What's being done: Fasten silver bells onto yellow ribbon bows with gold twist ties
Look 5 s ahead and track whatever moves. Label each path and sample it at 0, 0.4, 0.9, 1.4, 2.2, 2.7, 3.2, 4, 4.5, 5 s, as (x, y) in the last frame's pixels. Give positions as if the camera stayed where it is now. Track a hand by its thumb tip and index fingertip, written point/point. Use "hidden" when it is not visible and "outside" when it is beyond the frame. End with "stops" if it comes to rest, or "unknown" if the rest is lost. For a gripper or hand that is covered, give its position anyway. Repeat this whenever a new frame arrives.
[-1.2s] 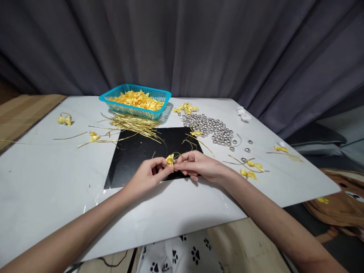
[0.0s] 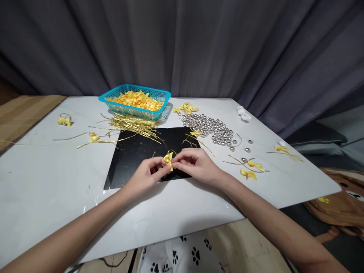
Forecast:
left hand: (174, 166)/(170, 172) (173, 166)/(169, 173) (173, 165)/(169, 172) (173, 166)/(169, 172) (172, 166)/(168, 173) (174, 168)/(168, 177) (172, 167)/(169, 176) (170, 168)/(172, 167) (170, 166)/(167, 167) (166, 167)/(167, 167)
right hand: (172, 164)/(172, 165) (175, 155)/(178, 159) (172, 162)/(174, 165) (177, 156)/(181, 159) (177, 171)/(181, 172) (172, 171)/(174, 173) (174, 170)/(176, 172) (173, 168)/(175, 171) (176, 165)/(176, 170) (175, 163)/(177, 168)

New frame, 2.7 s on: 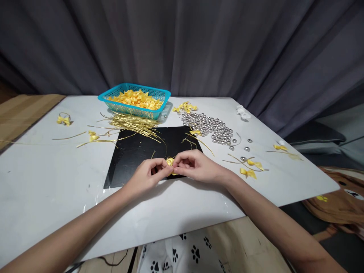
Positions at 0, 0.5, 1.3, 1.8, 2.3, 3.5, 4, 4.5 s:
left hand: (174, 167)/(168, 176) (172, 166)/(169, 175) (170, 167)/(172, 166) (170, 165)/(168, 166) (166, 166)/(167, 166) stops
right hand: (172, 170)/(174, 172) (174, 168)/(176, 171) (173, 167)/(175, 170) (176, 164)/(176, 168) (175, 162)/(177, 167) (175, 164)/(176, 168) (172, 164)/(174, 168) (175, 159)/(177, 162)

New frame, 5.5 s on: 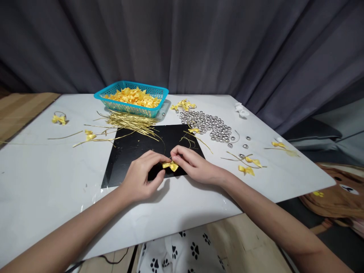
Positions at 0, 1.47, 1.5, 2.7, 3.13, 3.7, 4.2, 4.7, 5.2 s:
right hand: (173, 157)/(174, 162) (173, 156)/(175, 162) (173, 157)/(175, 162) (171, 164)/(175, 168) (175, 154)/(177, 157) (173, 171)/(176, 174) (169, 165)/(172, 167) (171, 164)/(178, 162) (178, 167)/(180, 172)

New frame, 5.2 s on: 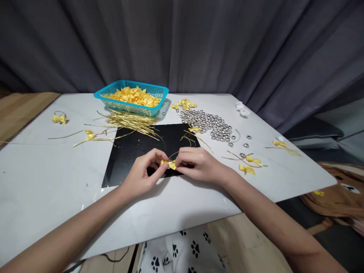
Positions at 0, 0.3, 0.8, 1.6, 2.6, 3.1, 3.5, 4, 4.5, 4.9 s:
left hand: (168, 164)/(168, 162) (165, 164)/(166, 165) (163, 167)/(164, 175) (164, 165)/(164, 171) (164, 168)/(163, 174) (167, 160)/(164, 163) (171, 165)/(165, 159) (171, 169)/(172, 161) (167, 163)/(168, 165) (171, 163)/(164, 162)
right hand: (178, 166)/(180, 171) (182, 165)/(186, 171) (184, 166)/(188, 170) (176, 167)/(173, 161) (176, 168)/(171, 163) (176, 157)/(179, 162) (175, 155)/(179, 162) (174, 157)/(179, 163) (175, 157)/(178, 162) (175, 157)/(174, 161)

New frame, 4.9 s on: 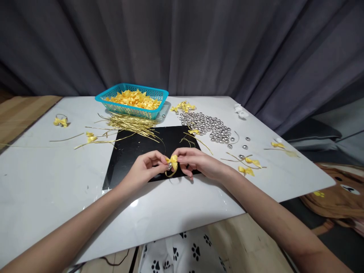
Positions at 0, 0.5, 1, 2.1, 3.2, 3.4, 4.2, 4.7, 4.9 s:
yellow ribbon bow with silver bell and gold twist tie: (172, 164) (165, 170) (167, 167) (169, 171) stops
left hand: (171, 165)/(164, 164) (177, 179)/(166, 174) (171, 175)/(169, 172) (173, 171)/(167, 177) stops
right hand: (175, 159)/(174, 163) (169, 170)/(170, 165) (170, 166)/(173, 164) (174, 165)/(176, 170) (176, 165)/(177, 168) (175, 165)/(177, 168) (176, 167)/(178, 169) stops

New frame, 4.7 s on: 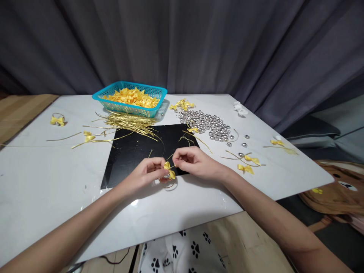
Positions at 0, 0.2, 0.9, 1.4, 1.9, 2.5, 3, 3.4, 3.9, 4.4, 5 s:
yellow ribbon bow with silver bell and gold twist tie: (169, 171) (169, 171) (169, 161) (173, 158) (172, 163) (173, 164) (175, 163) (175, 164) (175, 163) (170, 165) (170, 166)
left hand: (172, 170)/(167, 176) (172, 170)/(166, 176) (170, 161)/(170, 166) (171, 160)/(166, 166) (171, 164)/(170, 162) (173, 167)/(169, 169) (173, 168)/(169, 160) (174, 171)/(168, 164) (174, 169)/(169, 164) (170, 166)/(166, 164) (169, 167)/(165, 163)
right hand: (175, 165)/(177, 167) (175, 165)/(179, 168) (168, 165)/(177, 170) (173, 160)/(178, 162) (172, 164)/(181, 167) (170, 169)/(174, 161) (173, 168)/(172, 159) (170, 171)/(171, 162) (170, 170)/(171, 161) (171, 164)/(171, 164) (175, 163)/(171, 163)

